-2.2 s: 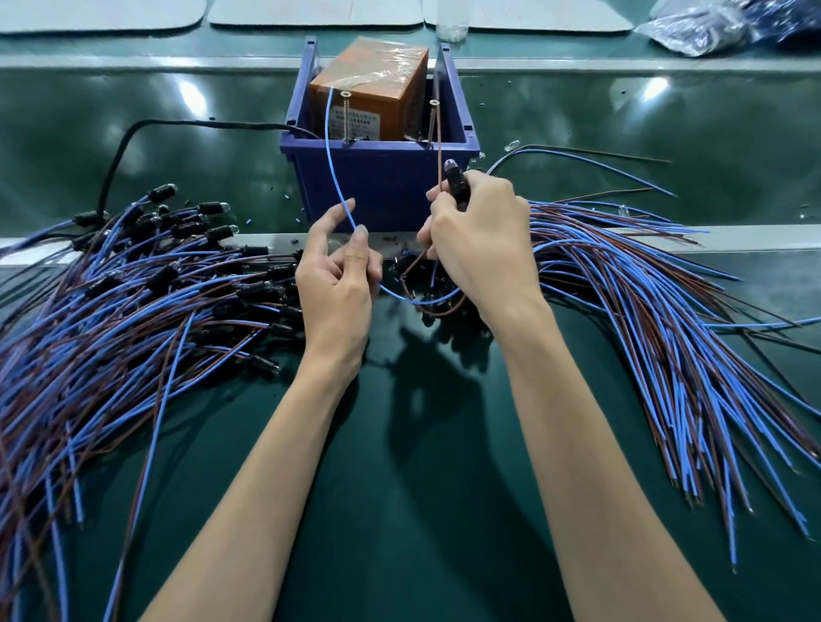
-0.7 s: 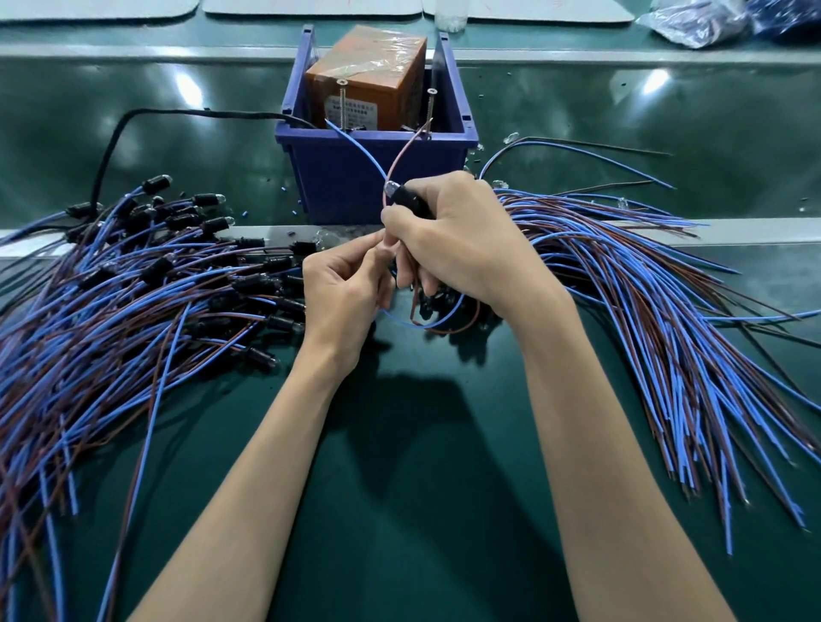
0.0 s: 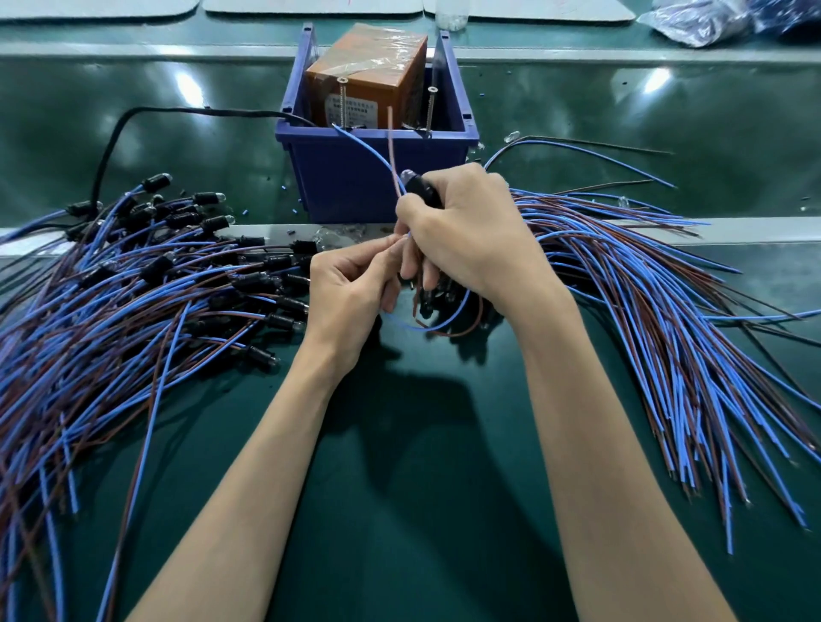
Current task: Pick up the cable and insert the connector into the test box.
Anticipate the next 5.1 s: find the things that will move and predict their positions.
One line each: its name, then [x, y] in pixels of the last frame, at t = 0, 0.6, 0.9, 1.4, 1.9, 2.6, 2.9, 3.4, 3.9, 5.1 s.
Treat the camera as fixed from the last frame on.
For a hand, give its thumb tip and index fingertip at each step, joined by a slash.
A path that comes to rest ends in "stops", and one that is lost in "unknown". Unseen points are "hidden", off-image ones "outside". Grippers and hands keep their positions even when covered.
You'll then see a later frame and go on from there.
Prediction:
blue and brown cable with black bulb socket: [430, 328] [437, 321] [444, 319] [452, 316] [445, 289] [436, 313] [437, 323] [432, 336] [432, 340] [440, 361]
left hand: [398, 239]/[420, 265] [406, 239]/[429, 243] [414, 244]/[435, 247] [419, 250]/[439, 250] [363, 211]/[390, 245] [351, 217]/[367, 205] [326, 218]/[341, 208] [344, 225]/[359, 219] [363, 226]/[382, 223] [347, 209]/[409, 232]
right hand: [407, 209]/[406, 241] [486, 190]/[471, 217] [506, 182]/[489, 204] [518, 182]/[499, 203] [531, 149]/[508, 168] [515, 128]/[501, 153] [471, 168]/[468, 208] [442, 182]/[472, 222] [435, 185]/[471, 225] [387, 249]/[407, 290]

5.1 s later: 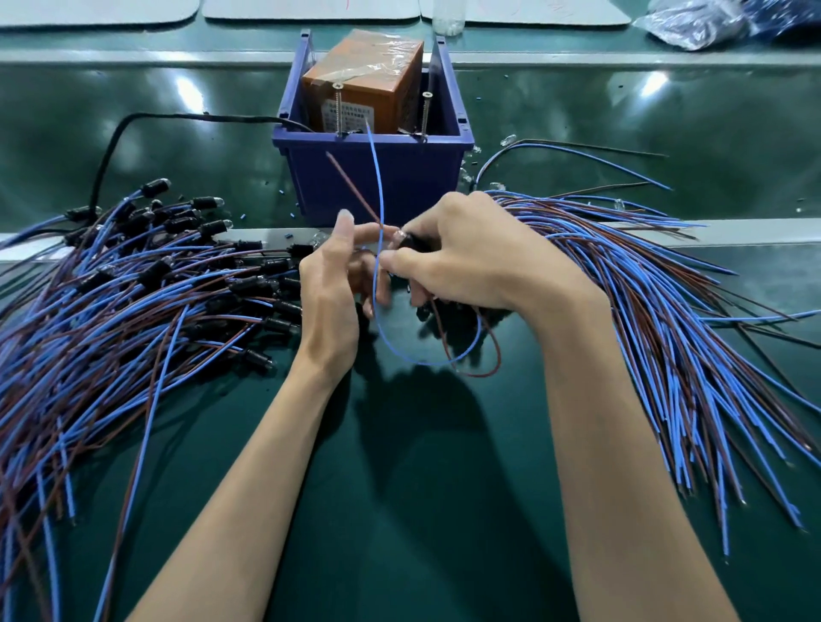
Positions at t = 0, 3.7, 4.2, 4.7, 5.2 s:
blue and brown cable with black bulb socket: hidden [259, 232] [354, 242] [385, 255] [413, 271]
left hand: [343, 213]/[405, 235] [405, 255]/[407, 265] [354, 217]/[411, 243] [347, 201]/[359, 231] [337, 215]/[351, 214]
right hand: [382, 253]/[402, 293] [349, 128]/[347, 142] [455, 72]/[475, 104] [411, 126]/[413, 170] [422, 144]/[414, 184]

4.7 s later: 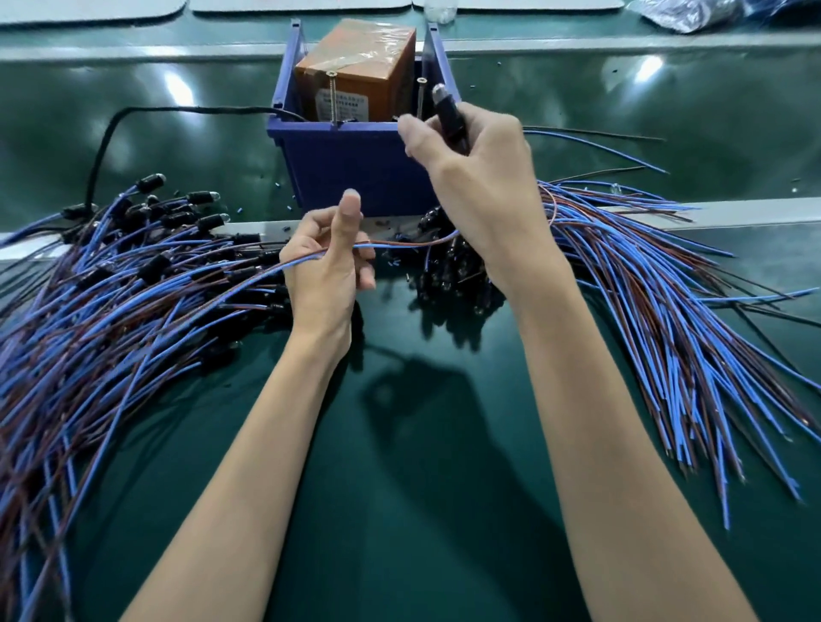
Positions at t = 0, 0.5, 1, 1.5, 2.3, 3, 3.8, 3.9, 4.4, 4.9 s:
blue and brown cable with black bulb socket: [382, 245] [411, 260] [426, 295] [427, 297] [411, 312] [416, 321] [421, 320] [422, 320] [428, 371] [437, 290]
left hand: [343, 191]/[356, 221] [334, 206]/[347, 204] [376, 211]/[383, 233] [375, 210]/[396, 228] [348, 214]/[356, 251] [372, 227]/[351, 266] [379, 229]/[384, 270] [377, 230]/[379, 271] [341, 199]/[380, 244] [374, 222]/[394, 282]
right hand: [405, 112]/[409, 158] [417, 131]/[410, 172] [372, 178]/[378, 191] [369, 194]/[371, 203] [422, 192]/[405, 225] [406, 191]/[399, 214] [392, 185]/[386, 219] [391, 183]/[386, 217] [386, 218]/[402, 259] [558, 103]/[554, 129]

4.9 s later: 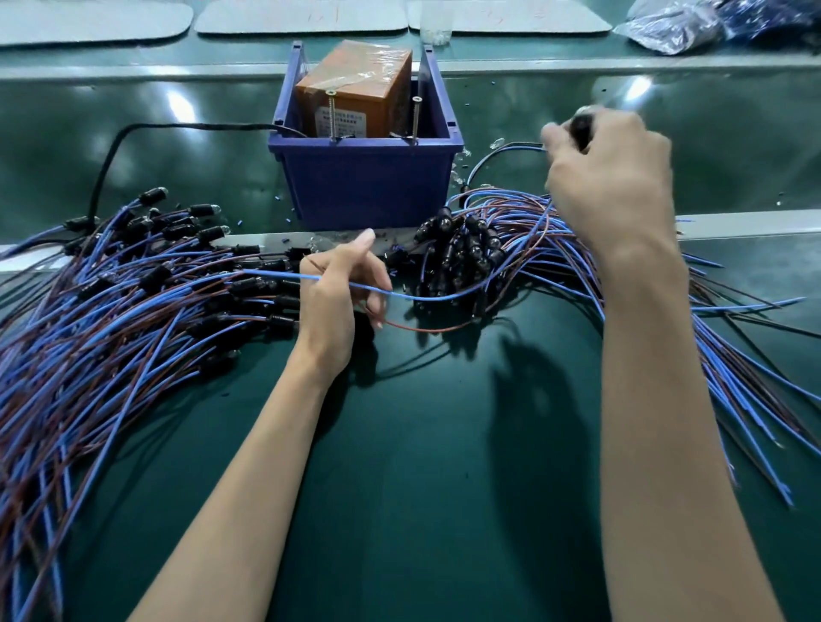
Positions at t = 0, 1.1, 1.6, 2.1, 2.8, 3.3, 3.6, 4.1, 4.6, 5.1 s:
blue and brown cable with black bulb socket: hidden hidden hidden [256, 297] [378, 249] [406, 229] [415, 283] [420, 334] [415, 336] [420, 322]
left hand: [372, 233]/[391, 290] [398, 278]/[396, 296] unknown
right hand: [548, 119]/[544, 144] [290, 240]/[304, 228] [271, 304]/[257, 299] [326, 155]/[323, 179] [505, 78]/[491, 130] [491, 120]/[481, 152] [446, 135]/[439, 175] [363, 200]/[377, 234] [370, 212]/[381, 229] [395, 188]/[400, 200]

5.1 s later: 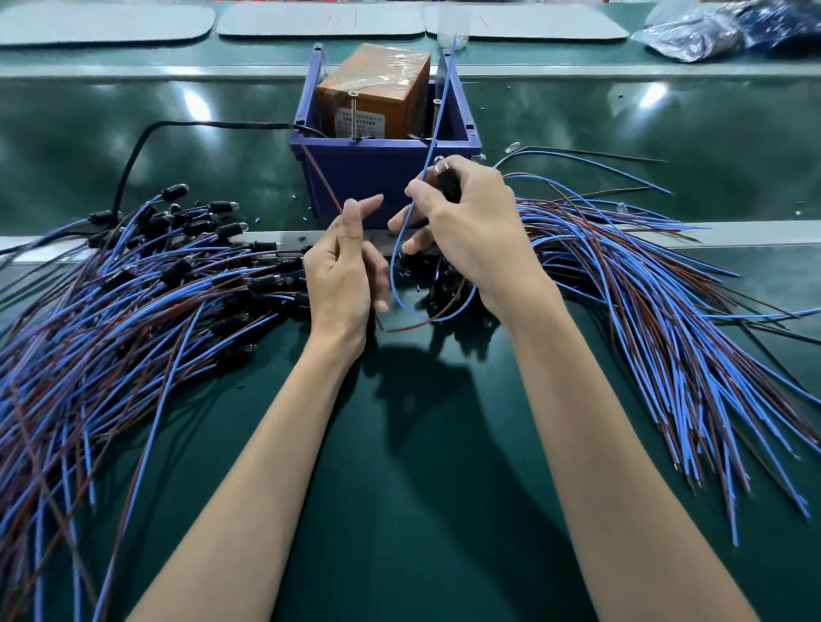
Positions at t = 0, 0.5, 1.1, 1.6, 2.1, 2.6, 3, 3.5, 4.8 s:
left hand: [343, 199]/[382, 198] [357, 214]/[372, 191] [365, 217]/[380, 213] [390, 231]/[408, 230] [396, 232]/[415, 233] [375, 226]/[393, 227] [343, 229]/[358, 230] [320, 229]/[334, 228] [317, 228]/[331, 225]
right hand: [413, 187]/[418, 199] [454, 184]/[432, 187] [447, 206]/[430, 227] [446, 195]/[429, 208] [432, 189]/[416, 206] [422, 188]/[407, 205] [420, 189]/[404, 206] [415, 188]/[398, 200] [415, 189]/[397, 201]

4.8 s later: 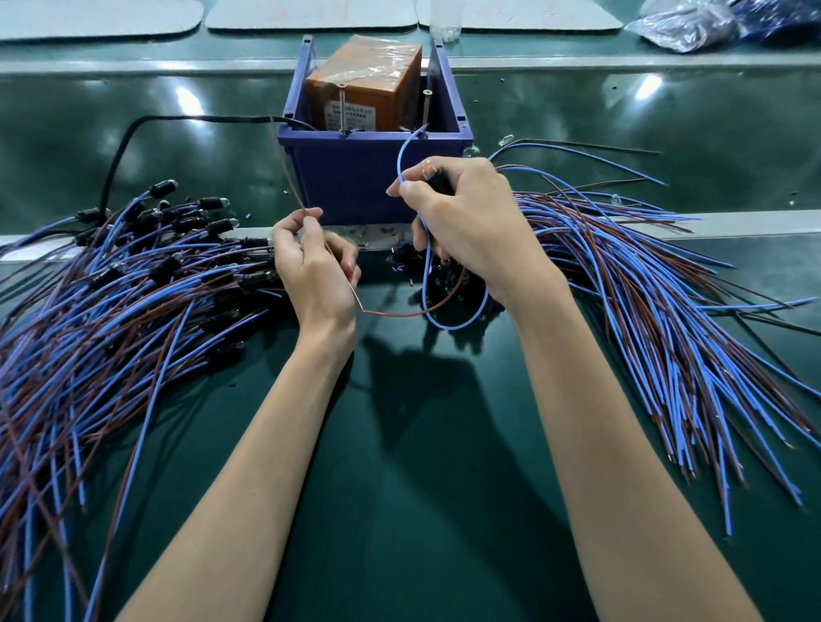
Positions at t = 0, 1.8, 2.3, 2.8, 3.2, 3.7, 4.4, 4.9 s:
blue and brown cable with black bulb socket: hidden hidden hidden [309, 250] [370, 241] [404, 232] [443, 308] [439, 279]
left hand: [308, 224]/[321, 220] [366, 213]/[422, 269] unknown
right hand: [405, 182]/[387, 194] [450, 220]/[472, 200] [268, 273]/[254, 258] [402, 122]/[421, 128] [451, 91]/[471, 119] [408, 161]/[416, 192] [403, 200]/[406, 211] [458, 178]/[445, 183]

